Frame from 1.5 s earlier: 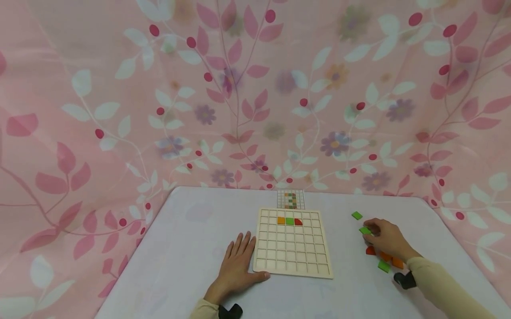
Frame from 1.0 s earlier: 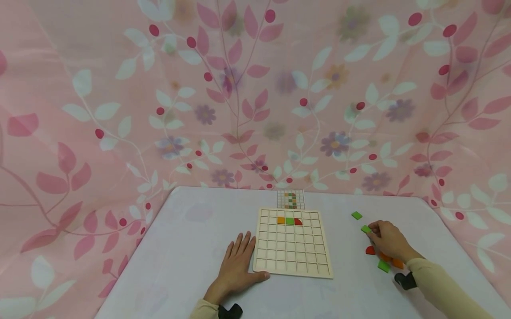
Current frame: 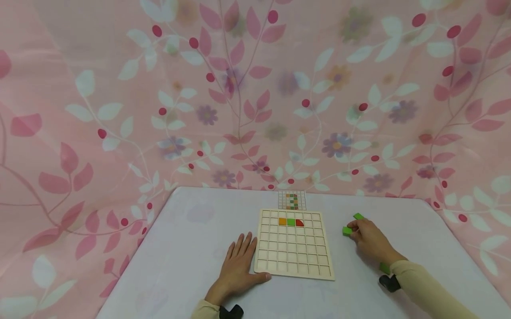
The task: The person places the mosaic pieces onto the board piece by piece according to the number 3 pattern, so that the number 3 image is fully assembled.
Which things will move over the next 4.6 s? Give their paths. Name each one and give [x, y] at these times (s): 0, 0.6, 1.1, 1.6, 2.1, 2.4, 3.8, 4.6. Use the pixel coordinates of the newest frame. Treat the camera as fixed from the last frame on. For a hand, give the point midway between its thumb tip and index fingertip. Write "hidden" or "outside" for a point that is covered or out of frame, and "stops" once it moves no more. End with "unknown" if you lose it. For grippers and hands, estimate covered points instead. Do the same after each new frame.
green square tile: [347, 230] [327, 231] [315, 230] [305, 229] [302, 231] stops
right hand: [350, 232] [330, 231] [316, 230] [306, 230] [303, 232] [301, 232] [301, 233] [325, 222]

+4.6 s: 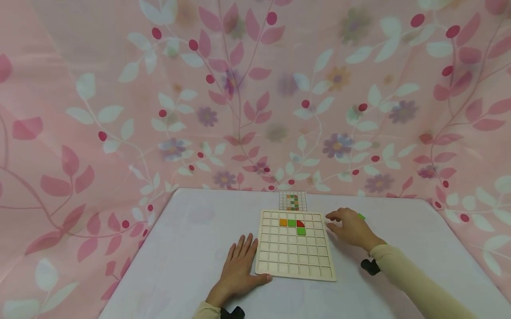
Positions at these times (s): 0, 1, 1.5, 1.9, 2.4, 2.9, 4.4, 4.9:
orange square tile: [388, 258] [388, 258] [388, 259] [389, 259] [389, 260] [389, 255] [360, 246] [345, 243]
right hand: [326, 223] [371, 242] [384, 254] [391, 263] [392, 263] [391, 259] [362, 249] [346, 246]

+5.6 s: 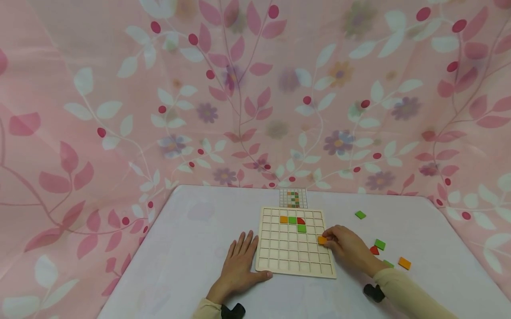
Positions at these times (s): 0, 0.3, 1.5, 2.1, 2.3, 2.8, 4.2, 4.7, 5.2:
orange square tile: [323, 240] [315, 238] [302, 237] stops
right hand: [323, 242] [315, 240] [302, 242] [302, 242] [302, 243] [302, 242] [364, 222] [360, 219] [361, 218]

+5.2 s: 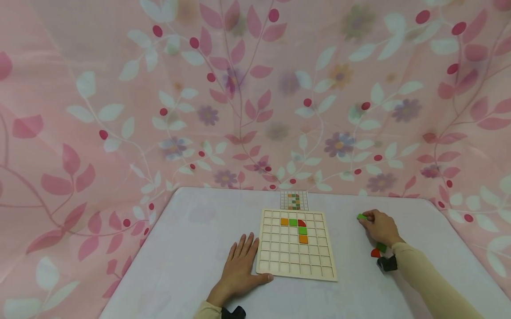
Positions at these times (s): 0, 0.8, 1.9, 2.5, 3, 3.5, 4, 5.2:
green square tile: [362, 217] [361, 219] [336, 230] [324, 233] [315, 236] [307, 236] [298, 237] [293, 238]
right hand: [363, 220] [362, 222] [336, 231] [324, 233] [316, 238] [306, 238] [295, 240] [292, 241]

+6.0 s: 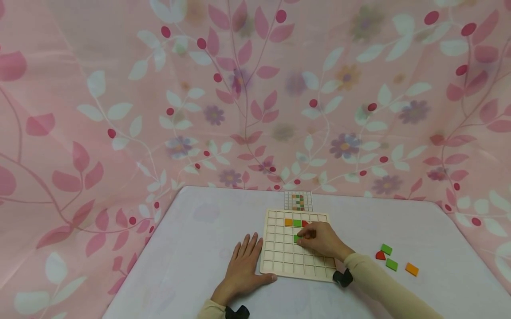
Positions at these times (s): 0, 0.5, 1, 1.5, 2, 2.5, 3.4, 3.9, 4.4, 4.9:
green square tile: [386, 249] [386, 249] [386, 249] [386, 249] [386, 249] [390, 250] [389, 250] [372, 250] [350, 253] [332, 254]
right hand: [296, 242] [304, 235] [334, 235] [372, 243] [383, 247] [390, 253] [392, 253] [375, 253] [352, 255] [333, 256]

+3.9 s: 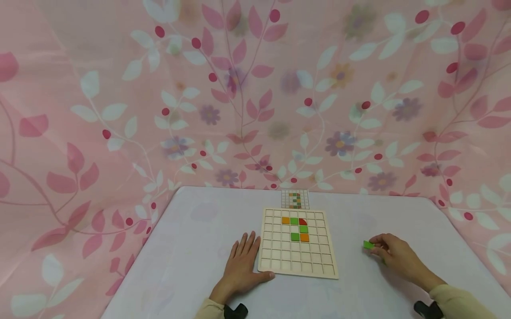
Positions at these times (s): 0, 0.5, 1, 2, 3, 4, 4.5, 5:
green square tile: [368, 245] [347, 250] [329, 251] [309, 255] [308, 254] [305, 246] stops
right hand: [371, 249] [348, 252] [330, 253] [309, 252] [309, 255] [307, 251] stops

